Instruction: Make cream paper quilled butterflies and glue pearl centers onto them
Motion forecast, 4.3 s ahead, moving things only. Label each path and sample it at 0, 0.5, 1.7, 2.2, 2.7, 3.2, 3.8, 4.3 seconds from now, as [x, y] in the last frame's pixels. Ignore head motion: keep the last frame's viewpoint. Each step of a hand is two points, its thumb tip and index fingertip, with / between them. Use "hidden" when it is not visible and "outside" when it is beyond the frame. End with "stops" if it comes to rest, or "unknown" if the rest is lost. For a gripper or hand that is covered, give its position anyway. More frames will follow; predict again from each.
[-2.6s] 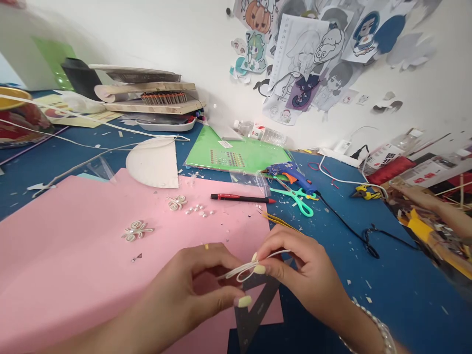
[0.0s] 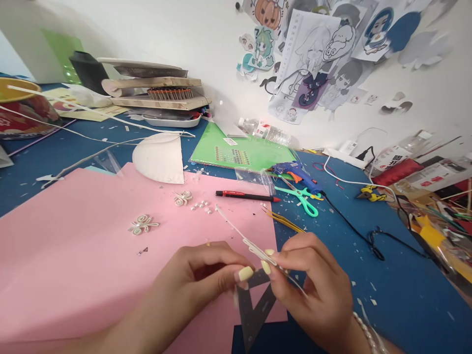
folded cream paper strip: [258, 253] [249, 269] [243, 273] [242, 272] [240, 275] [240, 271] [240, 278] [243, 284]
left hand: [248, 268]/[253, 282] [229, 223]/[227, 205] [258, 268]/[250, 282] [258, 268]/[252, 270] [256, 274]/[249, 279] [255, 269]/[246, 277] [257, 272]/[248, 281] [255, 281]/[260, 289]
right hand: [275, 262]/[272, 269] [268, 265]/[260, 265] [260, 280]/[250, 280] [262, 276]/[255, 281] [260, 282]/[248, 289] [254, 275]/[246, 283] [309, 304]/[251, 250] [257, 279]/[259, 275]

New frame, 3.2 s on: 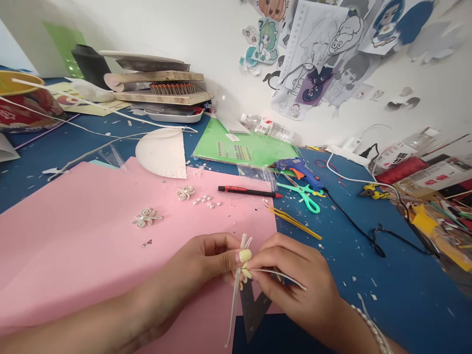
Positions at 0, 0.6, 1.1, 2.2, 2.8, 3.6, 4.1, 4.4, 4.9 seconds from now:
folded cream paper strip: [242, 264] [242, 270] [245, 276] [257, 275] [252, 281] [251, 286] [250, 301] [258, 299] [257, 296]
left hand: [257, 262]/[248, 269] [259, 265]/[250, 273] [257, 273]/[261, 281] [253, 275]/[249, 286] [248, 285]/[255, 305] [250, 287]/[257, 309] [256, 310]/[245, 322] [254, 315]/[244, 328] [248, 297]/[244, 316]
right hand: [256, 267]/[248, 275] [311, 294]/[253, 243] [259, 272]/[261, 267] [258, 287]/[262, 292] [258, 281]/[264, 301] [255, 282]/[270, 313] [251, 301]/[274, 324] [255, 312]/[264, 321] outside/[266, 315]

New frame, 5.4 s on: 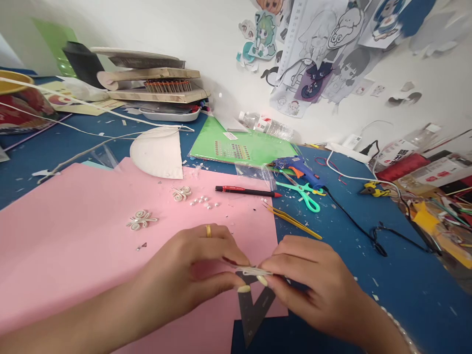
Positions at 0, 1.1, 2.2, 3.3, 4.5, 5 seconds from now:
folded cream paper strip: [252, 271] [242, 250] [251, 297] [244, 290] [243, 292] [253, 327]
left hand: [245, 276]/[250, 274] [243, 245]/[238, 266] [266, 310]/[271, 322] [261, 293]/[265, 310] [261, 291]/[258, 306] [264, 353]/[268, 353]
right hand: [268, 274]/[261, 281] [251, 271]/[247, 248] [255, 276]/[251, 282] [265, 284]/[264, 287] [268, 274]/[250, 251] [250, 340]/[250, 318]

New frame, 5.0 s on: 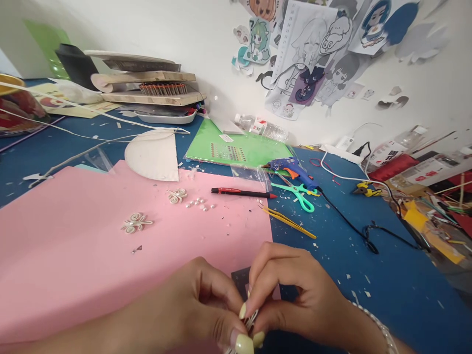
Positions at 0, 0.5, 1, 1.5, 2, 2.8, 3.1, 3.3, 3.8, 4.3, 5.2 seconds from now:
folded cream paper strip: [247, 325] [247, 336] [240, 345] [236, 340] [241, 268] [246, 260] [252, 245] [261, 228] [235, 322] [239, 309] [227, 273]
left hand: [258, 351]/[261, 350] outside outside outside [233, 271]/[241, 281] [228, 260]/[240, 260] [223, 252]/[233, 254] [223, 237]/[218, 251] [249, 339]/[248, 342] [251, 327]/[245, 324] [238, 268]/[232, 278]
right hand: [244, 337]/[245, 317] [250, 351]/[249, 324] outside/[242, 350] [249, 332]/[249, 333] [251, 268]/[244, 276] [260, 254]/[255, 257] [268, 242]/[263, 245] [276, 233]/[273, 240] [246, 308]/[243, 301] [256, 293]/[253, 287] [280, 218]/[278, 212]

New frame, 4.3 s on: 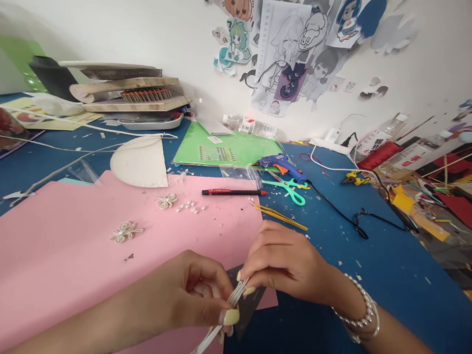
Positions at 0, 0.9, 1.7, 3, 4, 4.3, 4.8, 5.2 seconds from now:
folded cream paper strip: [229, 305] [216, 272] [211, 247] [216, 236] [216, 233] [218, 237] [218, 237] [216, 248]
yellow tweezers: [282, 217] [274, 212] [250, 265] [253, 250] [253, 238] [255, 240] [255, 240] [245, 270]
left hand: [242, 321]/[237, 319] [227, 266]/[222, 276] [216, 233]/[214, 236] [207, 234]/[212, 226] [211, 236]/[212, 224] [208, 238]/[210, 226] [211, 238]/[214, 225] [215, 232]/[216, 235]
right hand: [244, 288]/[243, 283] [271, 214]/[269, 208] [261, 266]/[248, 254] [261, 255]/[253, 240] [263, 244]/[255, 237] [265, 245]/[256, 238] [267, 246]/[257, 241] [257, 271]/[254, 273]

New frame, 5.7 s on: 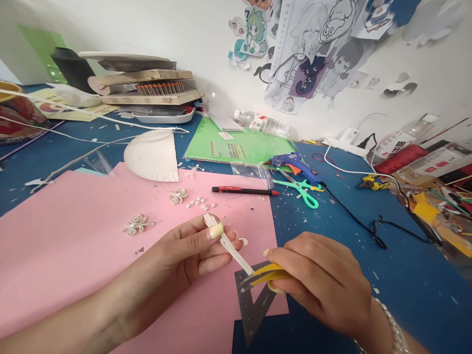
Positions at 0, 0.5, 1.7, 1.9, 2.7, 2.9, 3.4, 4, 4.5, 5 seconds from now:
folded cream paper strip: [228, 245] [227, 247] [227, 274] [226, 273] [224, 268] [224, 270] [226, 278] [227, 283] [226, 268] [223, 259]
yellow tweezers: [268, 274] [266, 273] [237, 314] [237, 313] [239, 308] [237, 312] [238, 313] [242, 313] [243, 294] [255, 283]
left hand: [228, 230]/[225, 232] [229, 233]/[229, 234] [242, 260]/[237, 268] [239, 254]/[237, 263] [239, 251]/[236, 256] [239, 251]/[235, 258] [241, 253]/[237, 262] [243, 266]/[235, 272] [239, 250]/[229, 259] [235, 238]/[227, 246]
right hand: [276, 283]/[269, 263] [277, 277]/[269, 271] [248, 308]/[237, 321] [246, 301]/[248, 309] [260, 302]/[247, 298] [263, 301]/[245, 295] [262, 309]/[246, 300] [244, 323]/[253, 339] [242, 307]/[238, 317] [244, 322]/[253, 292]

